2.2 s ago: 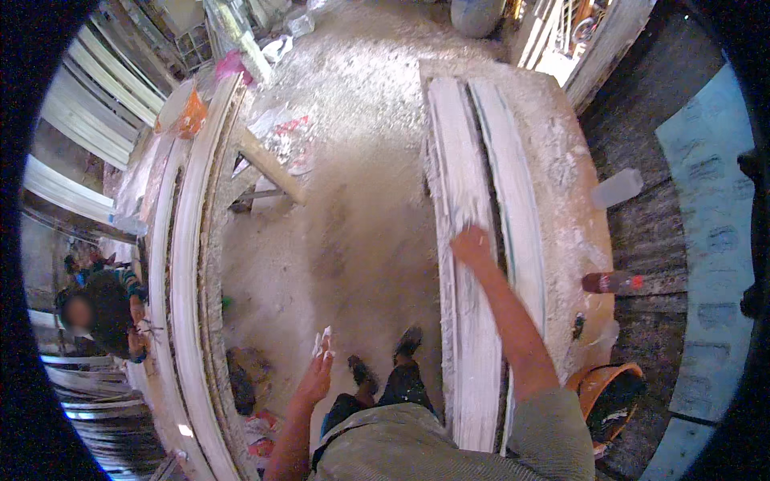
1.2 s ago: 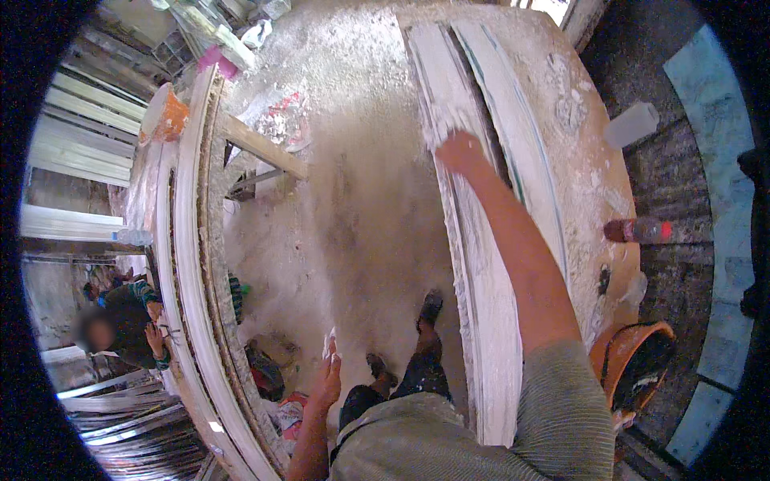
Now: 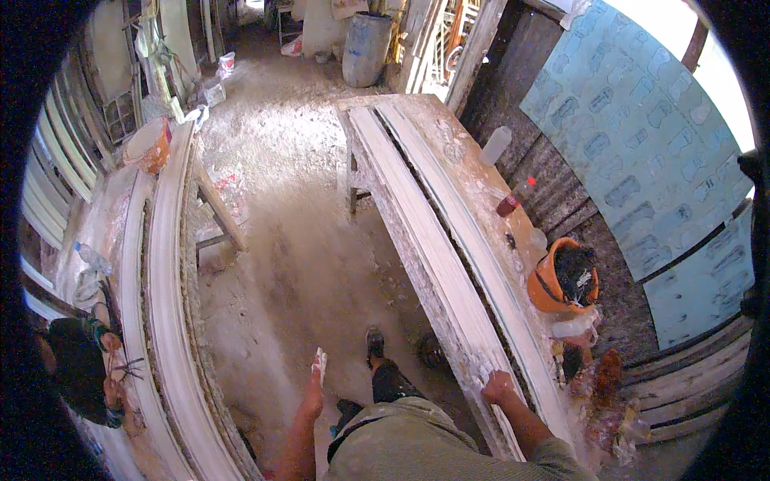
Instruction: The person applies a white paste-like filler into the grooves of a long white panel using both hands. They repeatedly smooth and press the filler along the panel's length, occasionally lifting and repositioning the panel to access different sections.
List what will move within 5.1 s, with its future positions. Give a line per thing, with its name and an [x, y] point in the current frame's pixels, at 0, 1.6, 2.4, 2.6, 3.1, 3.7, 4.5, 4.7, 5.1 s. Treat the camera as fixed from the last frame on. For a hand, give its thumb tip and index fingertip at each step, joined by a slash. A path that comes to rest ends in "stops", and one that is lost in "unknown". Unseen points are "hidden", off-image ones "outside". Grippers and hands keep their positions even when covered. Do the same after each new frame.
lump of white plaster filler: [484, 374] [444, 223] [394, 133] [379, 126] [397, 147] [387, 157] [406, 163] [400, 161] [388, 128]
left hand: [320, 375]/[316, 365] [276, 140]/[282, 151] [309, 97]/[311, 108] [332, 96]/[332, 108] [366, 102]/[373, 108] [367, 107]/[375, 113] [385, 130]/[397, 136] [373, 118]/[386, 121] [369, 100]/[380, 100]
right hand: [486, 387]/[490, 382] [435, 224]/[444, 223] [385, 136]/[387, 138] [368, 131]/[372, 135] [388, 136]/[404, 145] [375, 148]/[385, 157] [399, 155]/[410, 161] [387, 146]/[394, 159] [377, 116]/[385, 127]

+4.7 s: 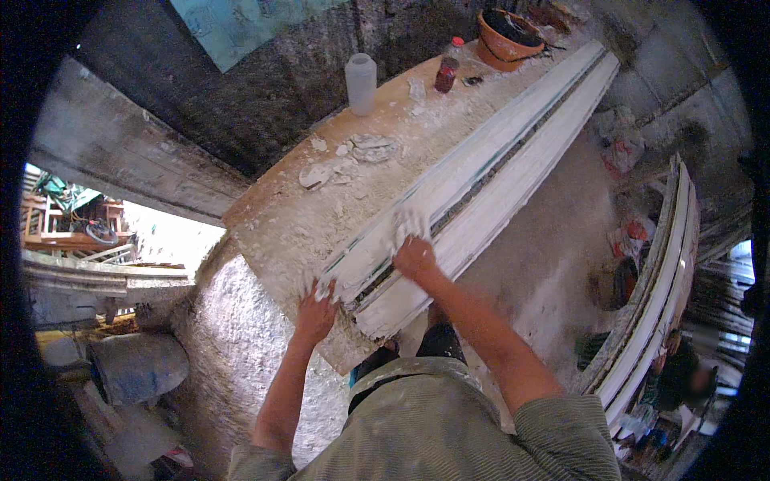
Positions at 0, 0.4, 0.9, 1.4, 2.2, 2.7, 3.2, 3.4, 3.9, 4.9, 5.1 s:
lump of white plaster filler: [410, 230] [353, 271] [449, 230] [427, 219] [590, 194] [568, 344] [598, 240] [604, 168] [600, 87] [574, 55] [547, 92]
left hand: [339, 303]/[333, 281] [303, 326]/[290, 308] [317, 332]/[314, 313] [381, 287]/[379, 267] [482, 179]/[479, 164] [509, 149]/[504, 137] [521, 161]/[522, 146] [533, 153]/[531, 138] [537, 124]/[525, 114] [594, 166]/[579, 166] [596, 170]/[580, 174]
right hand: [391, 257]/[400, 241] [335, 298]/[344, 277] [430, 248]/[439, 243] [410, 233]/[416, 206] [582, 188]/[590, 180] [561, 338]/[562, 340] [593, 239]/[589, 242] [604, 163]/[600, 164] [595, 81]/[594, 83] [568, 61]/[566, 53] [555, 99]/[546, 93]

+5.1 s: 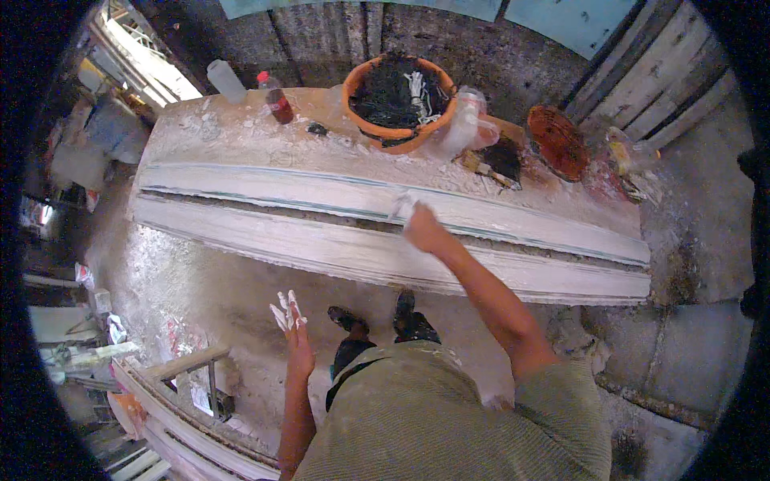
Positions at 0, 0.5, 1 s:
lump of white plaster filler: [408, 209] [463, 286] [476, 260]
left hand: [300, 321]/[290, 303] [306, 342]/[299, 324] [302, 329]/[294, 309]
right hand: [410, 227]/[404, 209] [452, 299]/[461, 274] [464, 268]/[472, 261]

